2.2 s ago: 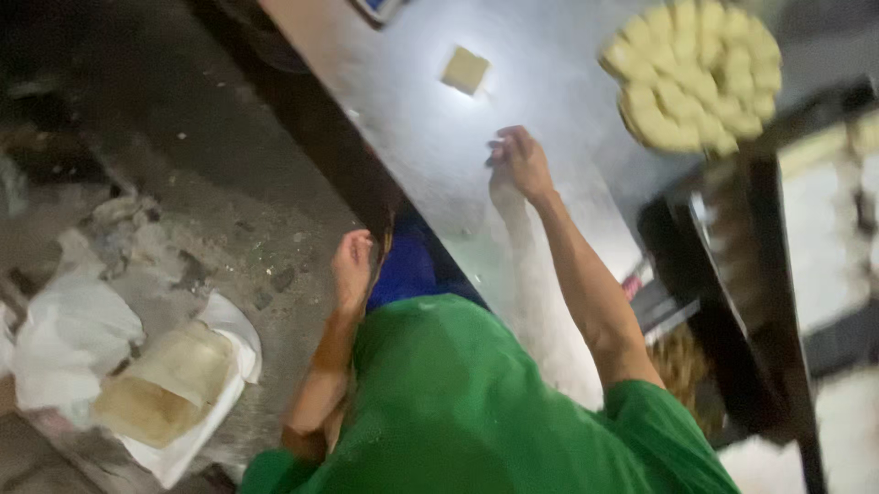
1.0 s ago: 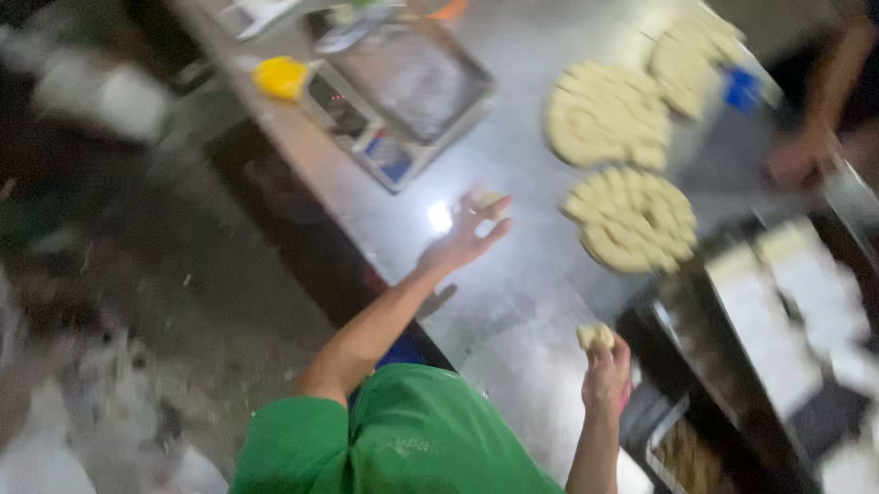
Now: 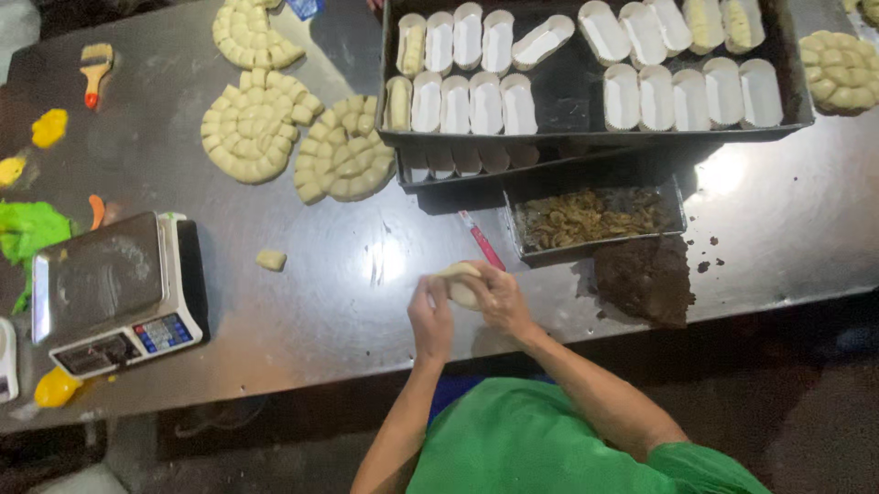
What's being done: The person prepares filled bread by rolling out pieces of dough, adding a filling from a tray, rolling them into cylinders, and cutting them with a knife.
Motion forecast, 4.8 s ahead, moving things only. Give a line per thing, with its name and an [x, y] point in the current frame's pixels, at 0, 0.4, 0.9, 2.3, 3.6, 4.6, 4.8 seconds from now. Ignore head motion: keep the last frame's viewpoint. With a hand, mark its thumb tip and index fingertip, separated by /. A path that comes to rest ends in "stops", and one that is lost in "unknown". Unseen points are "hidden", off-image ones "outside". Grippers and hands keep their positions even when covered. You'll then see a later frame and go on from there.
larger pale dough piece: [463, 284] [414, 282] [399, 308] [434, 300] [443, 315] [461, 316] [464, 316]
left hand: [441, 281]/[446, 284] [395, 290]/[390, 274] [378, 310]/[379, 313] [432, 323]/[425, 296] [450, 352]/[440, 323] [475, 344]/[471, 323] [473, 344]/[474, 326]
right hand: [462, 276]/[460, 268] [429, 285]/[424, 277] [403, 297]/[401, 291] [445, 326]/[436, 302] [465, 333]/[458, 322] [593, 237]/[592, 229] [591, 261]/[578, 243]

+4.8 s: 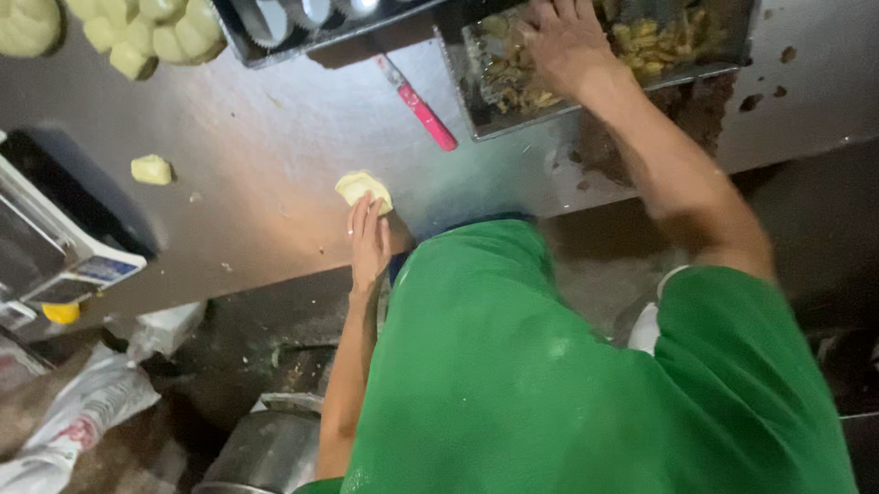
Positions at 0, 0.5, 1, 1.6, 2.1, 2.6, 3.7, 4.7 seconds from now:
larger pale dough piece: [363, 191] [364, 184] [366, 177] [367, 167] [373, 155] [391, 151] [378, 145] [378, 145]
golden-brown filling piece: hidden hidden hidden hidden [410, 120] [397, 164] [381, 155] [381, 155]
left hand: [383, 221]/[380, 200] [384, 223]/[380, 204] [388, 223]/[381, 203] [383, 219]/[376, 199] [382, 220]/[372, 204] [374, 217]/[354, 200] [320, 200]/[320, 200] [343, 210]/[344, 198]
right hand: [542, 60]/[522, 24] [551, 16]/[553, 0] outside [563, 3]/outside [390, 169]/[391, 146] [389, 191]/[372, 174] [666, 136]/[670, 132] [528, 125]/[528, 123]

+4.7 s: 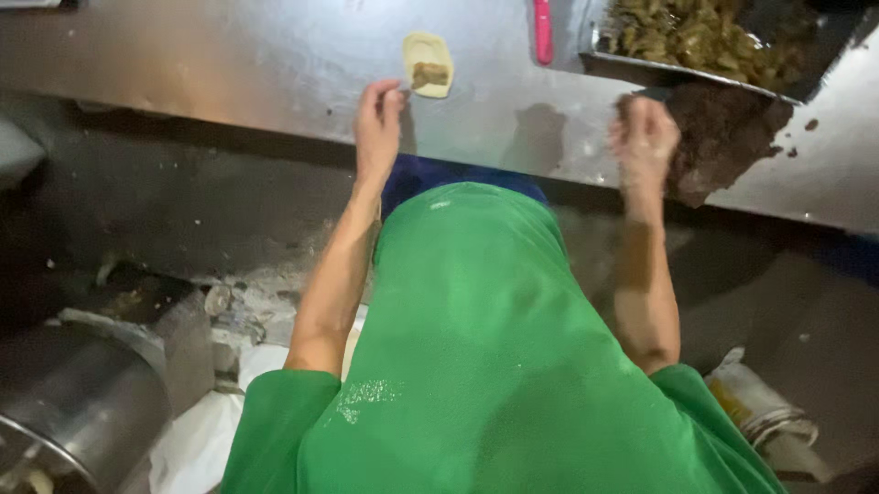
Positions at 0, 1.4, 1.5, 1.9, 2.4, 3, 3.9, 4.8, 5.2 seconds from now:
larger pale dough piece: [427, 65] [433, 80] [433, 81] [434, 77] [431, 78] [433, 96] [433, 87] [430, 69] [432, 80]
golden-brown filling piece: [430, 74] hidden hidden [434, 104] [430, 106] [424, 120] hidden hidden hidden
small lump of dark brown paste: [626, 106] [424, 94] [426, 95] [427, 92] [423, 93] [422, 108] hidden hidden hidden
left hand: [392, 95]/[396, 84] [413, 100]/[414, 87] [414, 104]/[414, 92] [414, 98]/[414, 87] [407, 101]/[399, 70] [408, 77]/[387, 44] [429, 137]/[420, 102] [414, 101]/[414, 76] [418, 92]/[417, 91]
right hand: [631, 100]/[620, 104] [428, 98]/[421, 83] [426, 99]/[424, 85] [431, 97]/[428, 87] [439, 94]/[431, 72] [424, 67]/[443, 57] [441, 127]/[426, 99] [427, 96]/[429, 78] [428, 86]/[429, 81]

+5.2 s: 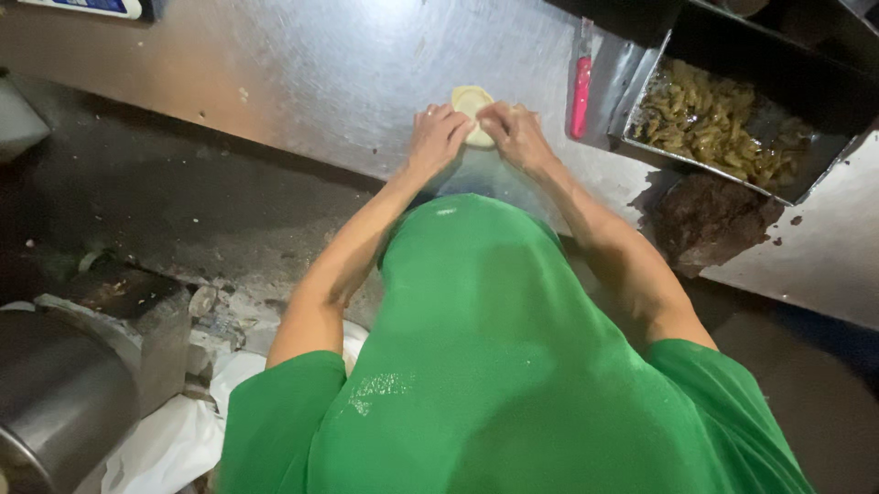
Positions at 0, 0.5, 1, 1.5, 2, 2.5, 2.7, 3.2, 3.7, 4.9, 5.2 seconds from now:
larger pale dough piece: [474, 115] [477, 122] [479, 135] [482, 136] [481, 133] [485, 123] [488, 121] [484, 121] [488, 116] [480, 115] [477, 110]
left hand: [470, 127]/[467, 125] [475, 127]/[451, 79] [478, 135]/[443, 62] [470, 139]/[447, 60] [483, 117]/[459, 49] [478, 96]/[460, 37] [471, 101]/[457, 43] [460, 118]/[444, 59] [484, 86]/[450, 21] [471, 142]/[468, 133] [468, 121]/[444, 82]
right hand: [485, 124]/[484, 119] [484, 125]/[508, 107] [489, 139]/[504, 101] [493, 139]/[514, 98] [499, 106]/[518, 98] [494, 92]/[515, 82] [514, 103]/[535, 82] [518, 116]/[538, 87] [509, 77]/[534, 60] [484, 145]/[487, 137] [485, 121]/[501, 112]

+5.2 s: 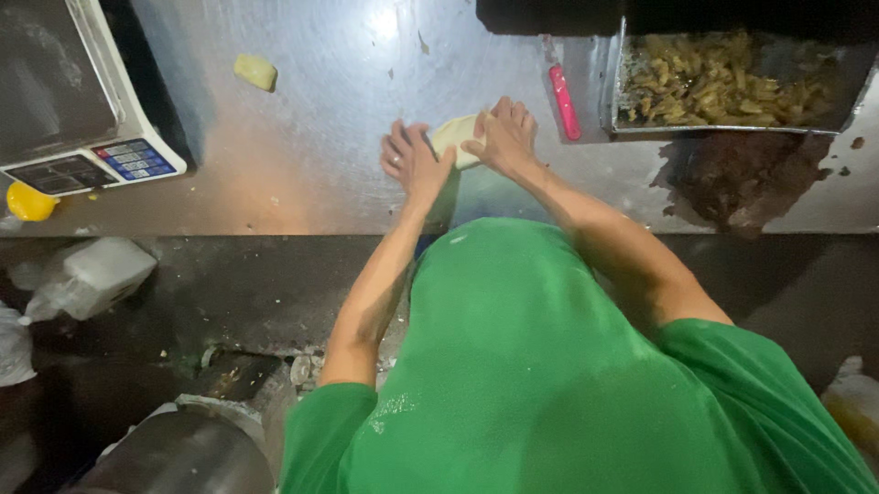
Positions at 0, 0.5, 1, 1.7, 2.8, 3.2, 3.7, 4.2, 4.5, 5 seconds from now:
larger pale dough piece: [459, 140] [462, 137] [459, 135] [460, 132] [463, 134] [465, 133] [460, 130] [460, 130] [464, 128] [459, 121]
left hand: [454, 152]/[422, 126] [447, 133]/[400, 98] [435, 119]/[403, 84] [468, 161]/[460, 139] [465, 131]/[413, 83] [446, 134]/[433, 112] [452, 133]/[445, 132] [441, 115]/[429, 118] [454, 133]/[444, 128] [438, 105]/[433, 107]
right hand: [468, 148]/[481, 135] [467, 126]/[486, 99] [461, 106]/[483, 84] [479, 153]/[478, 128] [466, 131]/[493, 94] [481, 125]/[486, 104] [462, 128]/[470, 128] [462, 109]/[475, 109] [476, 121]/[482, 119] [470, 96]/[479, 95]

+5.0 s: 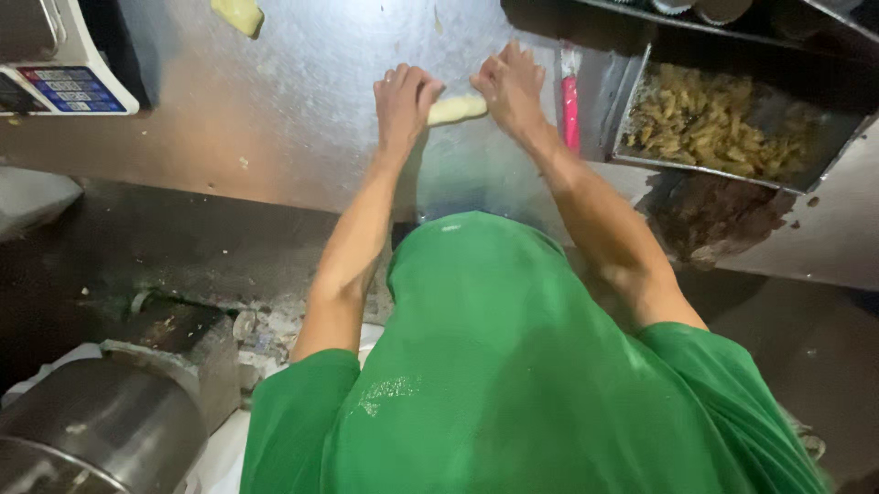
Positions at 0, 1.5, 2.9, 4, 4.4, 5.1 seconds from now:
larger pale dough piece: [456, 108] [486, 122] [465, 95] stops
pink-handled knife: [570, 102] [590, 87] [515, 108] [491, 102] [476, 110] [472, 114]
left hand: [437, 86]/[431, 87] [494, 149]/[495, 104] [469, 117]/[450, 93] [457, 123]/[436, 101] [456, 119]/[431, 101] [455, 120]/[399, 86]
right hand: [473, 84]/[481, 84] [575, 118]/[589, 95] [536, 140]/[536, 126] [523, 147]/[523, 126] [512, 150]/[510, 131] [510, 151]/[507, 131]

